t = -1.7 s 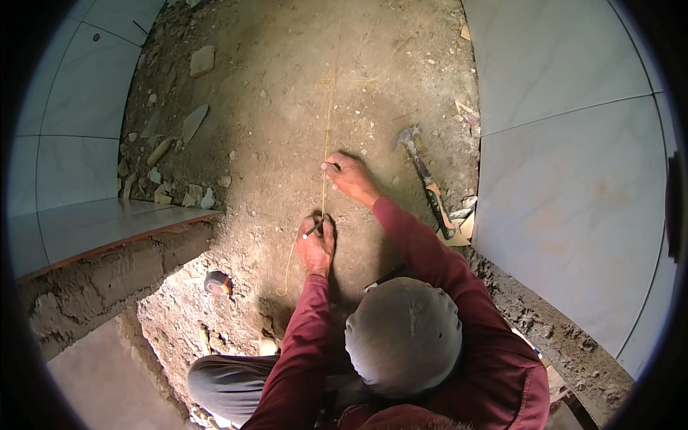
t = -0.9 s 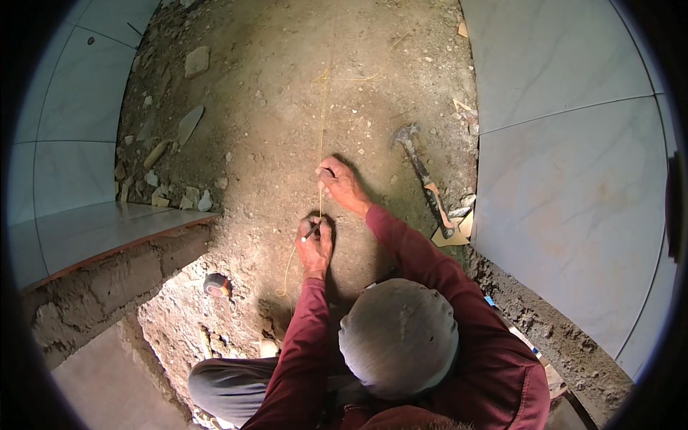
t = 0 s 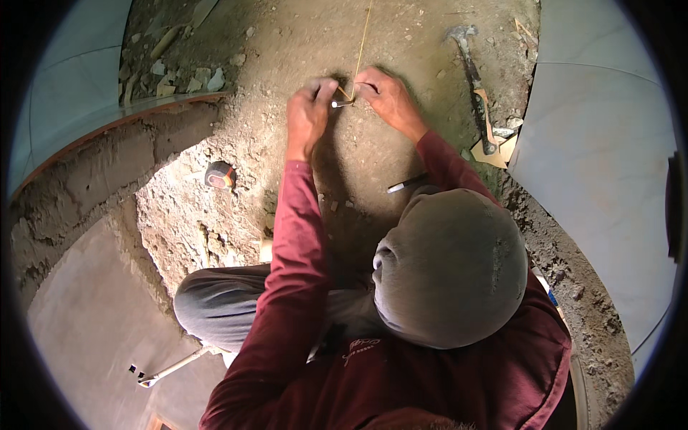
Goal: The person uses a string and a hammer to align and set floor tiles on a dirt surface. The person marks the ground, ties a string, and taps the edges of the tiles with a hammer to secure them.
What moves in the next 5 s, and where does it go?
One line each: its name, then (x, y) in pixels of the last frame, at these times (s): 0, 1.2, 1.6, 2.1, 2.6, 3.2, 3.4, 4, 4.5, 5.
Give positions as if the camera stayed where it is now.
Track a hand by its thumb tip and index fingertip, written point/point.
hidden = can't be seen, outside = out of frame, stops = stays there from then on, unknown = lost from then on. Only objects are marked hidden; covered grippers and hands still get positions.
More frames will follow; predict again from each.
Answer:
yellow string: (360, 56) (369, 26) (361, 43) (371, 28) (374, 27) (375, 28) (380, 26) (363, 22) (367, 29) (362, 31)
left hand: (333, 83)/(333, 86) (366, 36)/(375, 38) (364, 36)/(374, 40) (368, 40)/(377, 44) (372, 41)/(380, 46) (373, 41)/(380, 47) (373, 47)/(380, 46) (362, 38)/(370, 44) (354, 63)/(363, 68) (347, 74)/(354, 76)
right hand: (359, 84)/(361, 81) (343, 66)/(337, 72) (371, 41)/(362, 39) (364, 107)/(367, 94) (357, 110)/(360, 101) (357, 110)/(360, 102) (355, 111)/(360, 103) (352, 108)/(357, 99) stops

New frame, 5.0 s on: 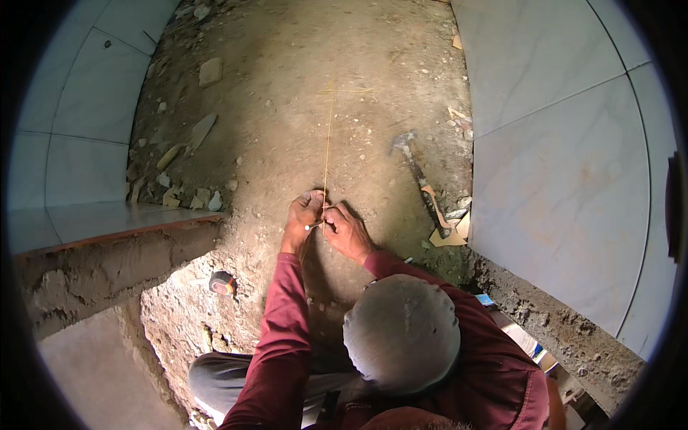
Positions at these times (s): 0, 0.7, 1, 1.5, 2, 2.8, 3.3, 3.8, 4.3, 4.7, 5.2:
yellow string: (327, 156) (331, 159) (332, 153) (331, 156) (328, 166) (329, 169) (331, 169) (327, 174) (323, 176) (328, 171) (324, 179)
left hand: (319, 195)/(325, 196) (331, 219)/(330, 211) (331, 215)/(327, 213) (329, 219)/(328, 220) (329, 214)/(322, 215) (329, 218)/(329, 217) (328, 218)/(328, 218) (329, 218)/(327, 221) (328, 219)/(323, 216) stops
right hand: (325, 224)/(327, 217) (367, 220)/(366, 214) (369, 219)/(369, 213) (368, 217)/(369, 212) (367, 216)/(368, 211) (334, 184)/(339, 185) (330, 182)/(334, 178) (329, 184)/(335, 183) (343, 185)/(346, 184) (348, 206)/(353, 203) (419, 188)/(429, 175)

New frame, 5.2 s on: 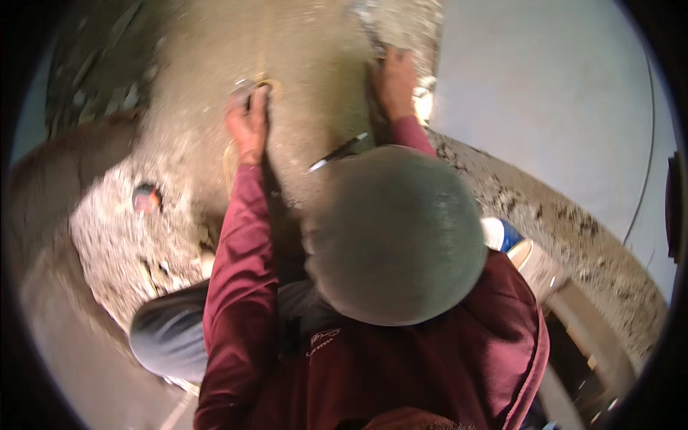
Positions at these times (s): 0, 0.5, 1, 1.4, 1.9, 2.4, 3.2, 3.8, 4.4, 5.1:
claw hammer: (383, 52) (370, 48) (329, 93) (376, 73) (381, 81) stops
black marker with white cap: (338, 153) (338, 153) (338, 153) (338, 153) (338, 153) (338, 127) (466, 78) (580, 57) outside outside
yellow string: (263, 43) (273, 34) (279, 10) (276, 26) (272, 30) stops
metal stake: (251, 85) (268, 77) (271, 74) (271, 77) (269, 95) (269, 95) hidden hidden hidden hidden
left hand: (262, 89)/(259, 88) (269, 87)/(265, 82) (269, 88)/(265, 81) (269, 87)/(265, 81) (259, 108)/(259, 97) (210, 237)/(206, 221) outside/(201, 420) unknown
right hand: (376, 61)/(389, 50) (371, 73)/(375, 79) (333, 114)/(343, 105) (380, 89)/(391, 80) (356, 158)/(347, 141) (356, 150)/(359, 136) (451, 295)/(459, 285) (557, 75)/(553, 88) outside outside

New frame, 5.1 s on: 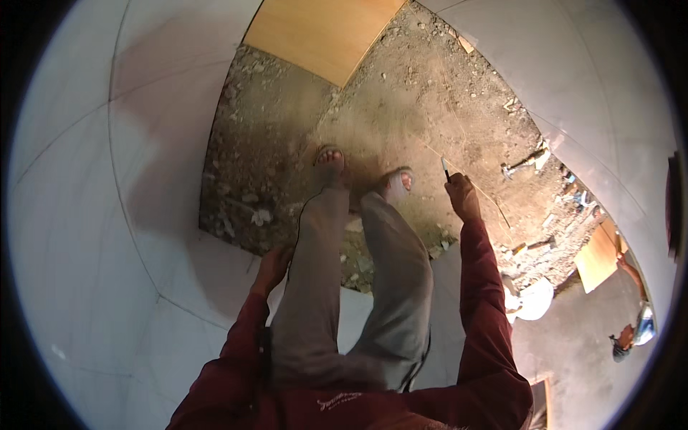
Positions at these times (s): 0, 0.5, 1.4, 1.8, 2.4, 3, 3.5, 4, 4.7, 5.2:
black marker with white cap: (446, 173) (439, 89) (440, 72) (443, 65) (451, 58) (458, 56) (462, 60) (453, 58) (451, 62) (441, 69)
yellow string: (473, 185) (473, 185) (473, 185) (473, 185) (473, 185) (374, 103) (380, 111) (382, 112) (378, 106) (328, 75)
metal stake: hidden (235, 47) hidden hidden hidden (242, 49) (229, 42) (221, 45) (238, 45) (238, 44)
left hand: (290, 252)/(290, 245) (282, 142)/(279, 142) (285, 65)/(296, 61) (288, 66)/(297, 63) (278, 65)/(284, 60) (245, 47)/(236, 46) (237, 44)/(235, 47) (234, 43)/(230, 46) (242, 44)/(239, 44) (245, 44)/(242, 43)
right hand: (448, 184)/(452, 181) (445, 99)/(445, 91) (443, 62)/(447, 61) (447, 60)/(454, 61) (448, 62)/(459, 57) (456, 62)/(467, 59) (460, 66)/(468, 61) (452, 63)/(462, 59) (449, 63)/(459, 60) (290, 40)/(287, 33)

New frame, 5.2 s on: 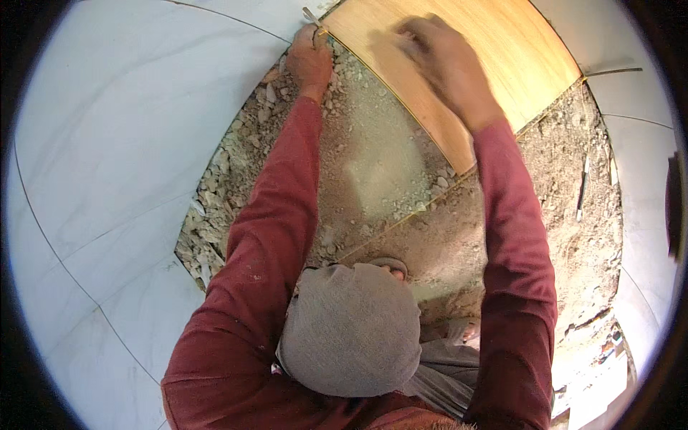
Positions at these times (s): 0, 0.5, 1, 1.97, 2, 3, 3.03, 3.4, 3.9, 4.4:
claw hammer: hidden hidden (571, 348) (571, 348) (571, 348) (571, 319) (575, 317) (580, 313) (524, 125) (311, 9)
yellow string: (430, 140) (444, 192) (454, 244) (465, 228) (464, 228) (458, 228) (457, 229) (472, 221) (487, 217) hidden
metal stake: (314, 21) (304, 40) (303, 29) (302, 8) (301, 13) (285, 7) (282, 7) (309, 11) (315, 16) (326, 19)
left hand: (325, 32)/(320, 29) (322, 40)/(314, 34) (299, 33)/(294, 29) (309, 14)/(306, 22) (315, 19)/(311, 27) (301, 11)/(296, 21) (300, 13)/(295, 22) (316, 17)/(312, 29) (322, 20)/(316, 32) (325, 20)/(319, 31)
right hand: (412, 45)/(411, 31) (303, 26)/(305, 21) (271, 29)/(272, 29) (589, 314)/(599, 310) (589, 321)/(600, 317) (577, 318)/(580, 314) (580, 317)/(583, 312) (580, 320)/(584, 316) (542, 149)/(543, 149) (348, 26)/(364, 13)

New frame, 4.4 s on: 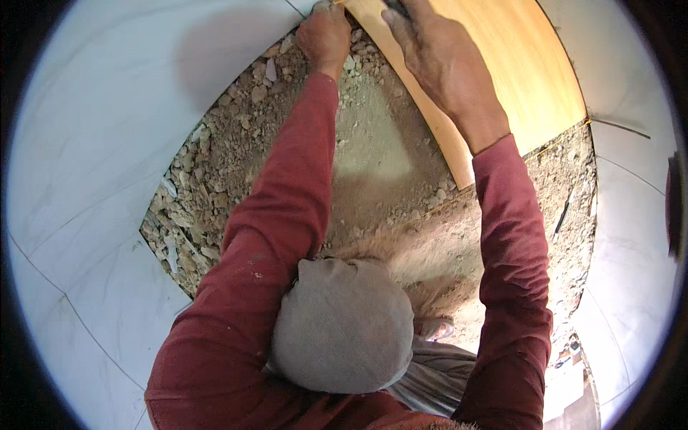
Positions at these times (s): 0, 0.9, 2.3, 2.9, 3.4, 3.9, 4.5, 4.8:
claw hammer: (400, 9) (403, 16) (400, 7) (418, 7) (589, 243) (568, 256) stops
left hand: (337, 5)/(326, 14) (332, 6)/(324, 18) (338, 1)/(329, 14) (342, 5)/(334, 16) (337, 4)/(326, 9) (335, 11)/(328, 6) outside (323, 1)/outside
right hand: (388, 22)/(404, 12) (398, 16)/(408, 11) (400, 20)/(407, 8) (403, 16)/(416, 9) (585, 247)/(587, 246) (561, 265)/(567, 260) (559, 259)/(564, 255) (560, 259)/(564, 258)

